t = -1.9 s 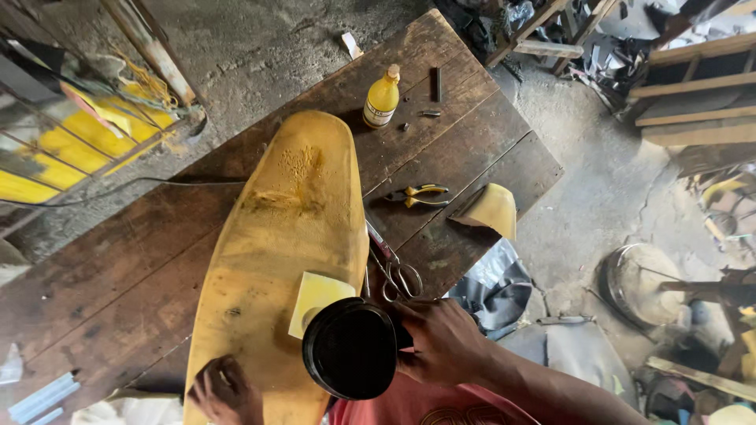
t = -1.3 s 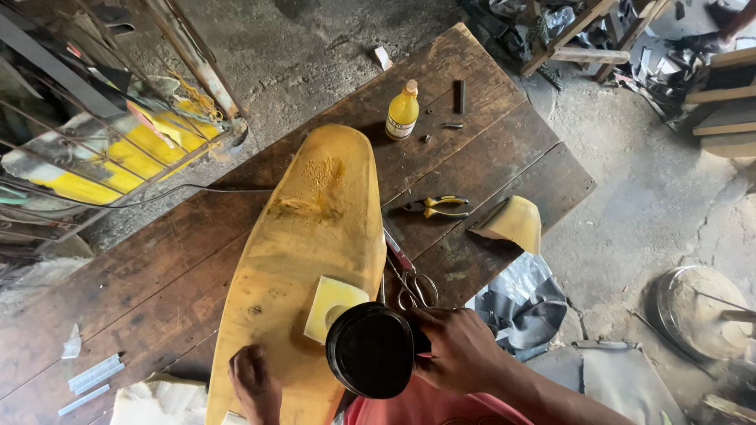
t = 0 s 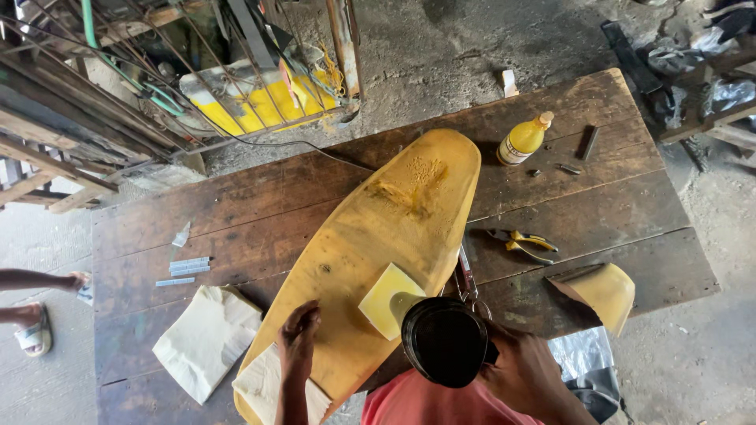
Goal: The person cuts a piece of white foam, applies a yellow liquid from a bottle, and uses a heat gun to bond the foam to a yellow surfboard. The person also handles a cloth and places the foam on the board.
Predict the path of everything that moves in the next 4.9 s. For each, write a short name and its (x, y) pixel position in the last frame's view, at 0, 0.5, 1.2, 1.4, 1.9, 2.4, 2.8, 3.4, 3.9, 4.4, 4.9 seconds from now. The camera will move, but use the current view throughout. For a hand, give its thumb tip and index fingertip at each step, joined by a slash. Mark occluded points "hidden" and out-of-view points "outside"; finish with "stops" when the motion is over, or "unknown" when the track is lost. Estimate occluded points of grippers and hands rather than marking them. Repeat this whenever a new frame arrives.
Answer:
black heat gun: (442, 336) (456, 334) (474, 304) (460, 322) (472, 335) (475, 342) (475, 345) (486, 338) (484, 327) (477, 325) (449, 329)
left hand: (316, 317)/(316, 305) (314, 317)/(320, 309) (375, 339)/(359, 314) (387, 346)/(365, 317) (347, 337)/(346, 321) (348, 340)/(340, 314) (347, 337)/(350, 319) (330, 330)/(328, 311) (320, 316)/(320, 310) (324, 318)/(320, 310) (329, 324)/(319, 309)
right hand: (468, 359)/(472, 330) (476, 363)/(488, 339) (481, 354)/(487, 340) (466, 368)/(468, 351) (486, 381)/(487, 361) (493, 385)/(494, 368) (495, 382)/(496, 370) (507, 376)/(507, 347) (503, 366)/(501, 337) (493, 368)/(492, 340) (466, 366)/(468, 351)

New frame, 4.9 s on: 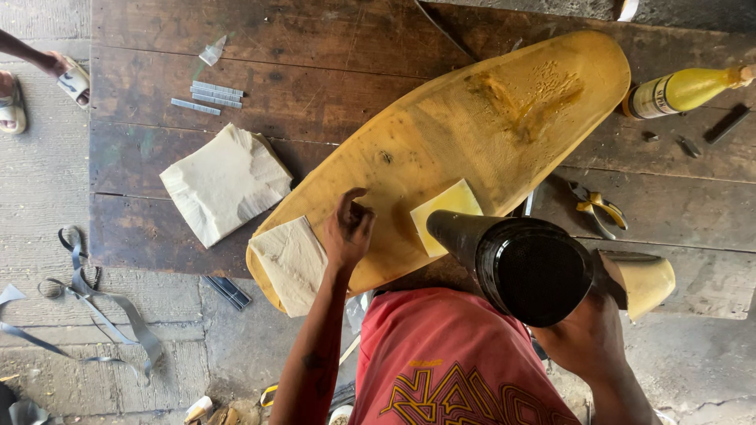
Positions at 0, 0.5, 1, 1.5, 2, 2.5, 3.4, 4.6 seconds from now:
black heat gun: (519, 263) (533, 258) (537, 256) (539, 289) (566, 270) (537, 238) (551, 257) (566, 269)
left hand: (369, 212)/(363, 192) (358, 206)/(362, 197) (342, 176)/(337, 158) (348, 116)/(351, 114) (296, 119)/(292, 123) (202, 310)/(198, 287) (399, 233)/(388, 193) (414, 234)/(411, 209)
right hand: (525, 304)/(532, 292) (521, 298)/(537, 273) (527, 304)/(546, 272) (529, 325)/(565, 286) (531, 306)/(573, 264) (519, 287)/(542, 250) (535, 299)/(557, 271) (535, 309)/(566, 280)

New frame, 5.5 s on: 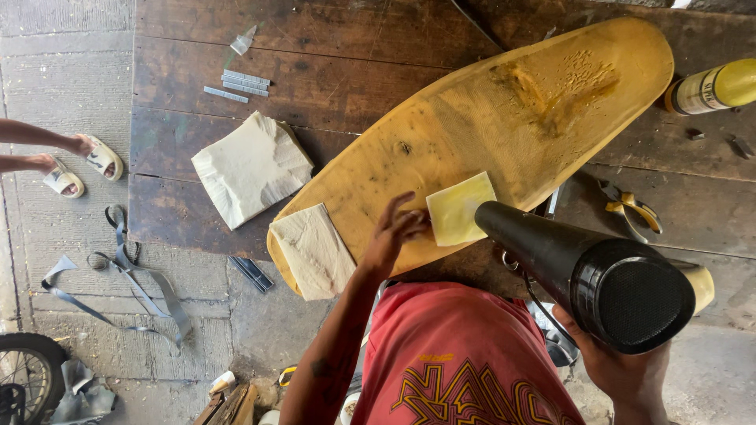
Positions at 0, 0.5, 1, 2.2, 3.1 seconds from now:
black heat gun: (594, 277) (586, 275) (587, 273) (591, 270) (564, 290)
left hand: (412, 212)/(412, 194) (385, 202)/(391, 202) (385, 202)/(390, 199) (378, 200)/(377, 182) (388, 203)/(380, 184)
right hand: (560, 315)/(590, 295) (556, 315)/(583, 297) (558, 315)/(583, 295) (560, 315)/(581, 293) (551, 340)/(573, 312)

